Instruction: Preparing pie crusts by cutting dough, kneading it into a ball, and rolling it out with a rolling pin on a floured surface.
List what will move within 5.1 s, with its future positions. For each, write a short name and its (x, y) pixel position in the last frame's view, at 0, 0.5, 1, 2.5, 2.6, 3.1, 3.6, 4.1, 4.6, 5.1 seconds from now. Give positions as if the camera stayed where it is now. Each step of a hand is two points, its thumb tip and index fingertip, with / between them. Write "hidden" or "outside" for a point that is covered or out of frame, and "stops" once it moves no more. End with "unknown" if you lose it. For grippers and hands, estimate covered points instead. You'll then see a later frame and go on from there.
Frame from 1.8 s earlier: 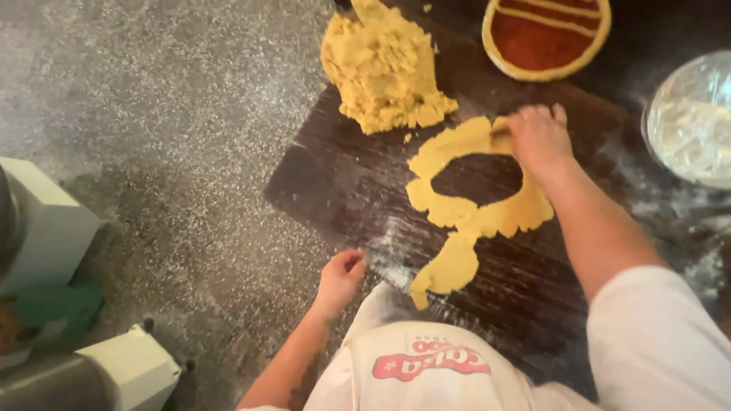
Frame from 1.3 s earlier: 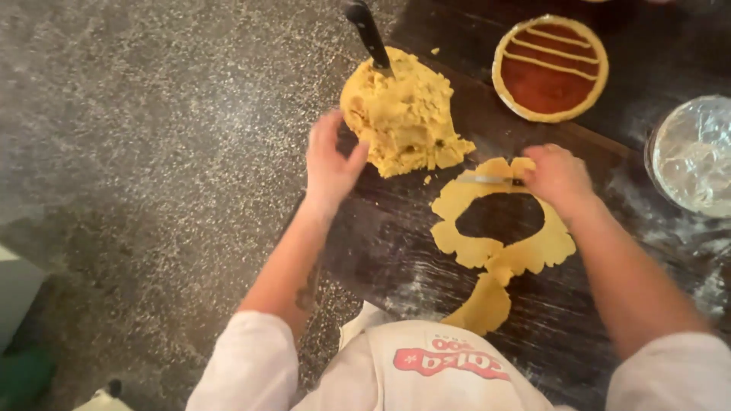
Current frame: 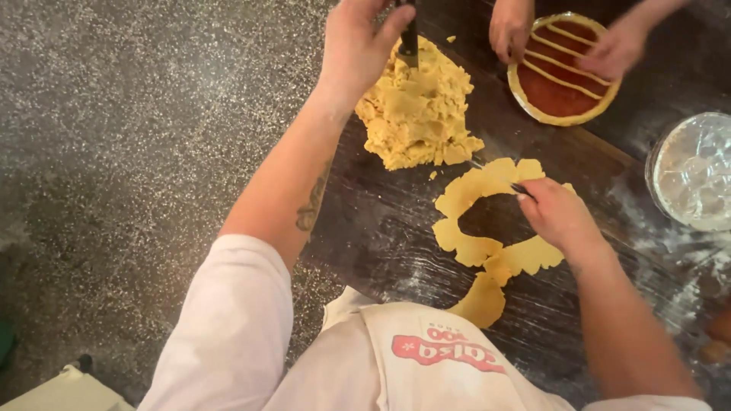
yellow pie crust dough: (498, 237) (498, 237) (498, 237) (498, 237) (498, 237) (498, 237) (508, 244) (503, 236) (505, 275) (501, 258)
small black-handled knife: (509, 184) (416, 108) (375, 118) (553, 236) (600, 261) (642, 314) (635, 318) stops
small chunk of yellow dough: hidden hidden hidden (358, 145) (359, 161) (448, 220) (443, 222) (491, 225) hidden hidden
left hand: (408, 9)/outside (328, 111)/(328, 95) (326, 97)/(324, 78) (346, 152)/(342, 126) (344, 169)/(342, 143) (451, 235)/(455, 207) (454, 212)/(444, 186) (498, 245)/(492, 216) (442, 261)/(439, 236) (478, 296)/(468, 247)
right hand: (521, 196)/(519, 198) (438, 148)/(443, 143) (393, 146)/(392, 133) (540, 262)/(543, 261) (585, 283)/(589, 281) (628, 336)/(633, 339) (568, 221)/(573, 219) (504, 217)/(500, 219) (573, 323)/(569, 320) (496, 290)/(494, 285)

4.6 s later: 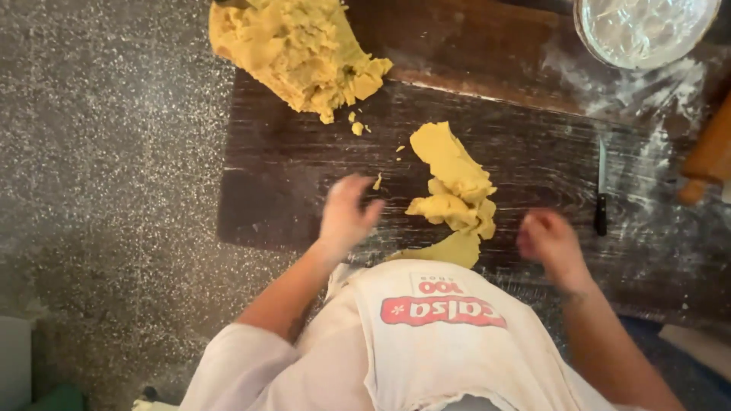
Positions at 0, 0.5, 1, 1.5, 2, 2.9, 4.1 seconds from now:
yellow pie crust dough: (455, 194) (449, 178) (472, 152) (481, 148) (481, 154) (437, 145) (381, 154)
left hand: (382, 204)/(372, 180) (429, 225)/(408, 179) (482, 200)/(487, 152) (514, 177)/(522, 152) (480, 152)/(467, 128) (458, 100)/(446, 90) (370, 139)/(355, 118)
right hand: (529, 218)/(528, 216) (448, 212)/(449, 207) (488, 177)/(488, 168) (548, 174)/(556, 165) (518, 134)/(503, 130) (452, 97)/(454, 96) (362, 144)/(373, 131)

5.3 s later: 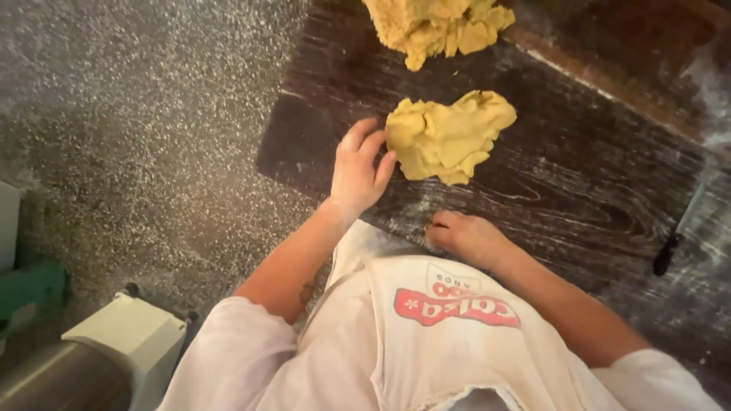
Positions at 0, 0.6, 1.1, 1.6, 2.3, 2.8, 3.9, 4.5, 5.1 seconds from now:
yellow pie crust dough: (450, 138) (465, 133) (530, 161) (530, 185) (521, 194) (546, 165) (526, 162) (549, 148) (572, 171)
left hand: (393, 154)/(386, 133) (441, 173)/(445, 102) (530, 139)/(511, 98) (502, 186)/(528, 166) (526, 208)/(531, 166) (564, 164)/(566, 126) (557, 124)/(528, 123) (552, 172)/(555, 124) (523, 218)/(542, 168)
right hand: (433, 241)/(431, 234) (454, 147)/(456, 144) (571, 162)/(578, 162) (569, 177)/(588, 157) (499, 184)/(513, 176) (530, 146)/(538, 144) (548, 118)/(543, 127) (549, 158)/(559, 130) (624, 148)/(608, 141)

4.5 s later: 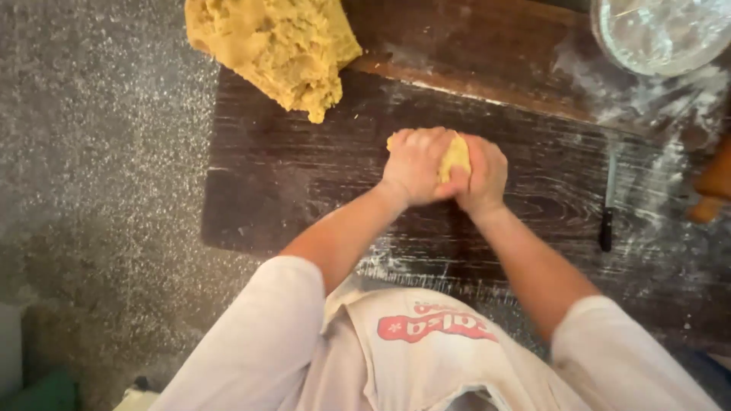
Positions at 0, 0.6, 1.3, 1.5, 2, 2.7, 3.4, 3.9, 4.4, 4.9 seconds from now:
yellow pie crust dough: (445, 160) (472, 174) (439, 212) (453, 219) (462, 218) (476, 194) (479, 160) (467, 198) (470, 207) (471, 188)
left hand: (462, 179)/(452, 135) (451, 227)/(447, 179) (430, 224)/(452, 152) (441, 225)/(464, 190) (479, 209)/(480, 177) (477, 231)/(484, 182) (515, 98)/(493, 55) (452, 281)/(485, 226) (456, 203)/(447, 165) (473, 225)/(476, 192)
right hand: (450, 168)/(456, 141) (520, 141)/(508, 138) (424, 206)/(434, 193) (431, 265)/(441, 224) (465, 221)/(472, 190) (461, 226)/(473, 189) (511, 97)/(545, 71) (440, 268)/(481, 216) (506, 188)/(520, 172) (487, 206)/(496, 195)

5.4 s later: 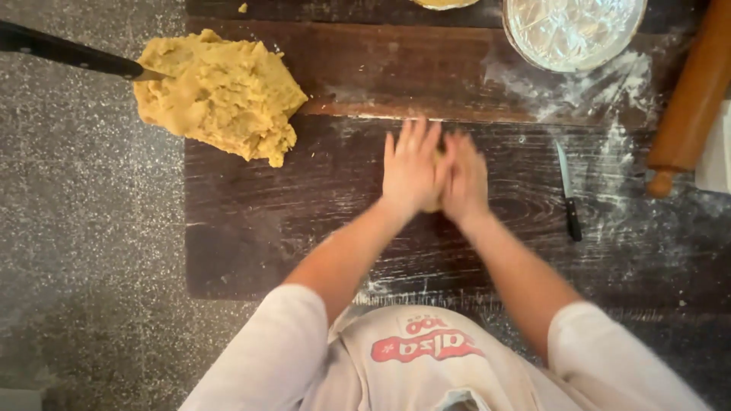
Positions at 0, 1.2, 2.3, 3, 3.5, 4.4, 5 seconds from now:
yellow pie crust dough: (435, 183) (450, 189) (401, 221) (401, 203) (416, 216) (410, 209) (424, 232)
left hand: (454, 156)/(440, 123) (424, 152)/(432, 161) (417, 251)/(406, 185) (414, 259)/(406, 202) (394, 245)/(405, 227) (401, 201)/(389, 166) (410, 200)/(411, 195)
right hand: (443, 163)/(447, 137) (470, 180)/(466, 141) (380, 233)/(392, 182) (395, 247)/(408, 202) (424, 235)/(445, 195) (429, 208)/(425, 189) (439, 210)/(438, 197)

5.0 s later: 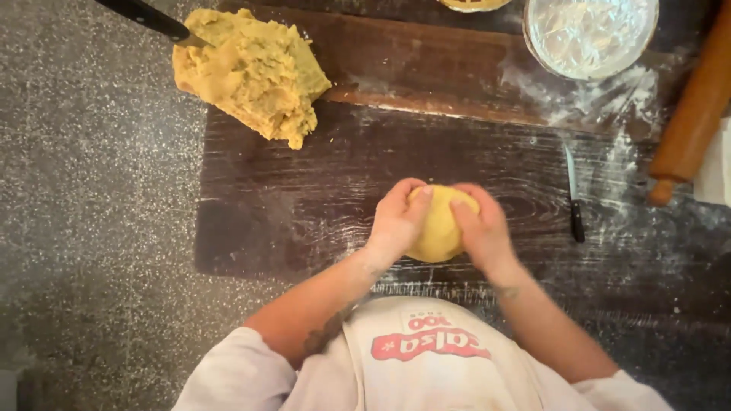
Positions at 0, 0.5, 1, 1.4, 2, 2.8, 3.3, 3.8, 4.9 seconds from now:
yellow pie crust dough: (437, 223) (435, 221) (429, 200) (430, 208) (428, 207) (436, 210) (441, 208) (470, 235) (441, 220)
left hand: (428, 188)/(428, 185) (458, 232)/(469, 199) (467, 224)/(476, 195) (467, 225)/(476, 196) (295, 262)/(298, 248) (381, 220)/(375, 214) (446, 171)/(422, 166) (479, 259)/(467, 212) (420, 219)/(410, 193)
right hand: (455, 201)/(454, 189) (417, 225)/(422, 194) (423, 219)/(433, 185) (421, 222)/(434, 187) (397, 212)/(420, 170) outside (712, 147)/(709, 135) unknown

